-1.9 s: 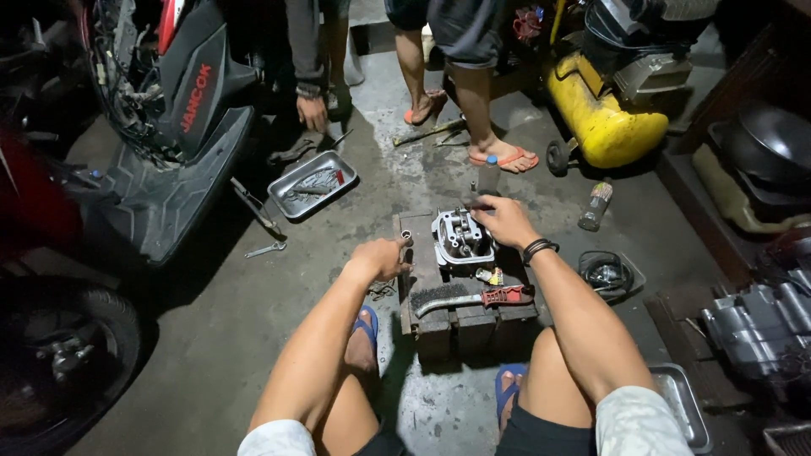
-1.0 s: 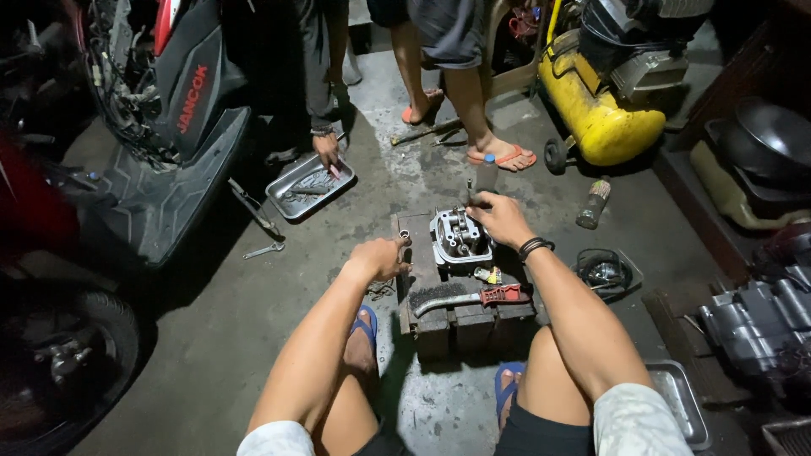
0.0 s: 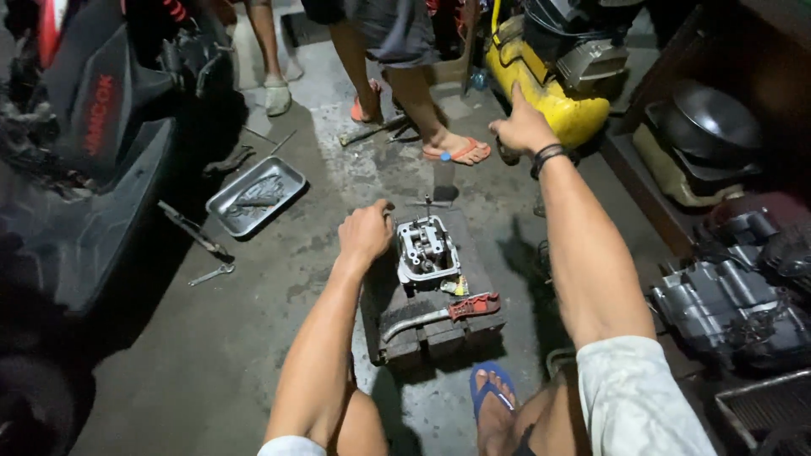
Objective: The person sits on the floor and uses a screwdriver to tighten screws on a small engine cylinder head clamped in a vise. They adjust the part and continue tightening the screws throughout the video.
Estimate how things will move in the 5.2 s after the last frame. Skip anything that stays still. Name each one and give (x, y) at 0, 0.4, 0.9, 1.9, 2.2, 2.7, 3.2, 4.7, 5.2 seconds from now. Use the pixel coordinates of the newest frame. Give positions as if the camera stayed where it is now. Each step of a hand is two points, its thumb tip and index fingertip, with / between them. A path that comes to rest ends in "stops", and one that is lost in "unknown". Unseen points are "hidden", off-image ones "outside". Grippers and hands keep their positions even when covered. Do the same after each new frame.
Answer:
metal T-handle wrench: (428, 204) (428, 204) (412, 204) (425, 204) (422, 204) (427, 205) (417, 209) (407, 213) (409, 208)
left hand: (386, 219)/(386, 209) (397, 224)/(392, 209) (401, 235)/(404, 223) (380, 260)/(376, 230) (388, 263)/(388, 236) (390, 259)/(390, 236) (370, 243)/(366, 223) (401, 244)/(398, 233) (394, 248)/(393, 234)
right hand: (493, 127)/(517, 86) (496, 90)/(513, 51) (488, 202)/(485, 190) (430, 230)/(428, 212) (427, 221)/(422, 212) (419, 221)/(431, 212) (419, 225)/(421, 222) (410, 234)/(421, 234) (420, 231)/(423, 231)

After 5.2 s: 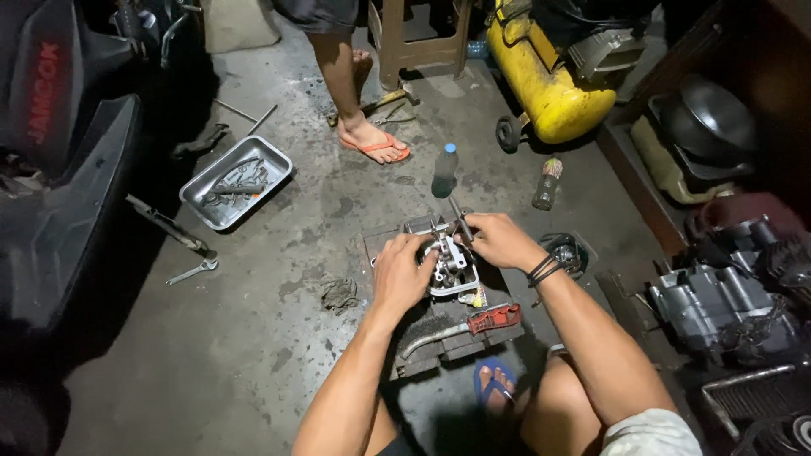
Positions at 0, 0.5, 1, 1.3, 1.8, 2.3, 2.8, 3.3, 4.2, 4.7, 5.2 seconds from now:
right hand: (463, 240)/(466, 240) (460, 234)/(468, 235) (453, 239)/(460, 236) (451, 240)/(462, 233) (452, 244)/(464, 237) (452, 244)/(454, 237) (454, 245)/(452, 234) (453, 246)/(454, 235) (451, 245)/(449, 234) stops

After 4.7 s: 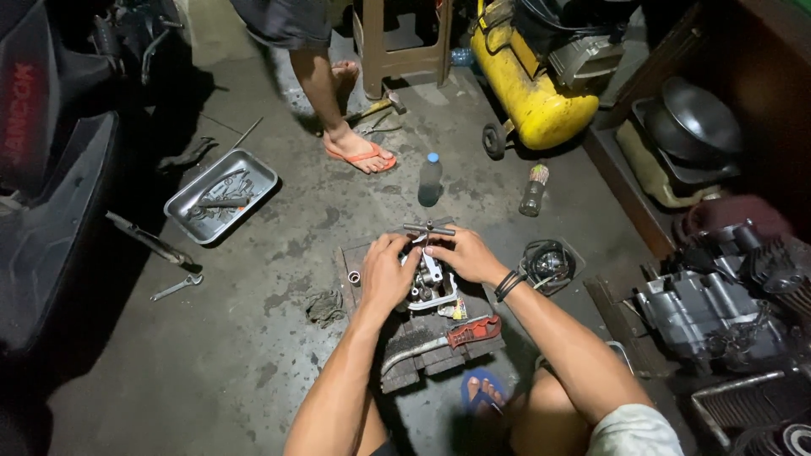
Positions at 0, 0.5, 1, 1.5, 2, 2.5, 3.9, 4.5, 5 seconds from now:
left hand: (418, 252)/(412, 243) (418, 252)/(411, 242) (417, 252)/(412, 243) (417, 251)/(412, 243) (415, 252)/(411, 243) (417, 250)/(410, 244) (433, 245)/(430, 245) (430, 243)/(432, 238) (432, 244)/(432, 236)
right hand: (428, 252)/(425, 240) (427, 252)/(426, 241) (427, 252)/(426, 240) (427, 253)/(426, 241) (427, 254)/(425, 243) (427, 252)/(426, 243) (429, 251)/(439, 251) stops

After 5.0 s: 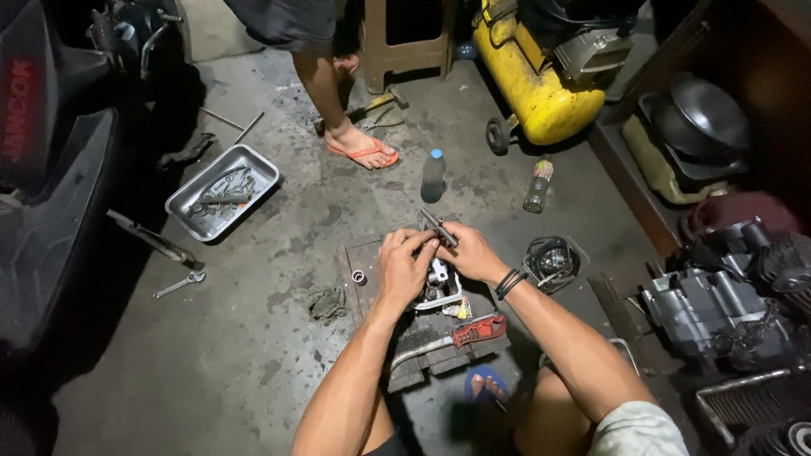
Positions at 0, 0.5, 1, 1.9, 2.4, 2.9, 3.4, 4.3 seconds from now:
metal T-handle wrench: (438, 228) (439, 229) (441, 239) (441, 245) (442, 248) (439, 244) (418, 233) (437, 232)
left hand: (436, 244)/(436, 235) (435, 244)/(436, 236) (435, 246)/(435, 242) (433, 250)/(435, 245) (437, 253)/(433, 247) (434, 250)/(432, 240) (403, 261)/(393, 241) (389, 271)/(389, 259)
right hand: (431, 250)/(442, 245) (429, 250)/(443, 246) (448, 257)/(447, 238) (447, 266)/(446, 243) (447, 270)/(445, 248) (447, 264)/(446, 240) (463, 266)/(469, 244) (459, 250)/(454, 234)

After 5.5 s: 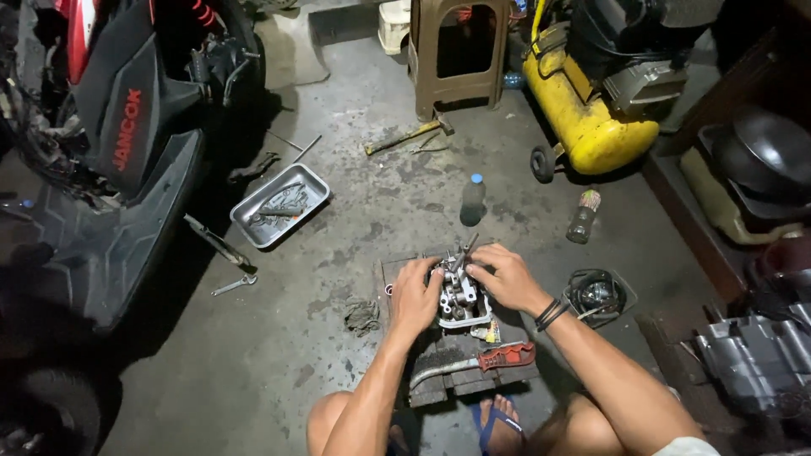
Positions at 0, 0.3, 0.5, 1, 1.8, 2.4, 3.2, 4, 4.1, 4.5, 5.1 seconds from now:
left hand: (440, 271)/(440, 261) (443, 274)/(440, 263) (438, 270)/(442, 264) (442, 273)/(438, 262) (428, 263)/(424, 249) (426, 261)/(425, 252) (431, 261)/(429, 252) (437, 270)/(431, 256) (439, 270)/(433, 257) (444, 273)/(436, 257) (447, 272)/(440, 257)

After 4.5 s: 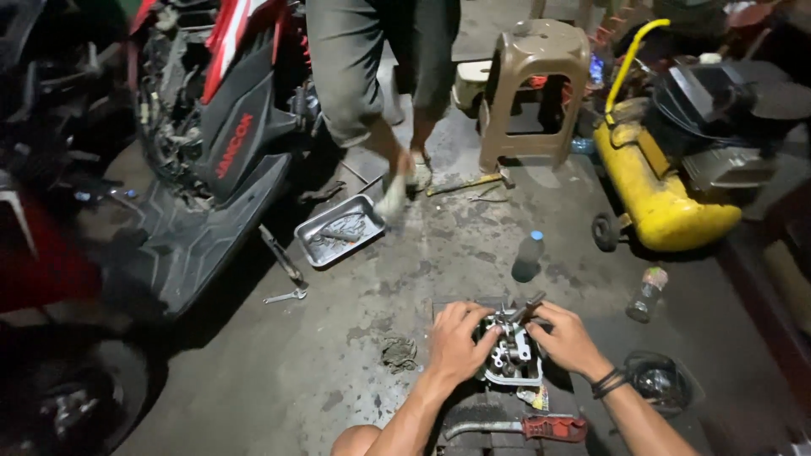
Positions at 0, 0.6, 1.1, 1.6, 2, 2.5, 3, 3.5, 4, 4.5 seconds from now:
left hand: (497, 329)/(491, 310) (501, 328)/(495, 311) (500, 329)/(495, 313) (495, 329)/(491, 312) (493, 330)/(487, 315) (444, 340)/(436, 326) (425, 341)/(418, 326) (427, 341)/(422, 325) (433, 341)/(428, 327) (446, 340)/(440, 329)
right hand: (534, 328)/(527, 315) (525, 326)/(531, 315) (514, 323)/(534, 321) (520, 325)/(519, 320) stops

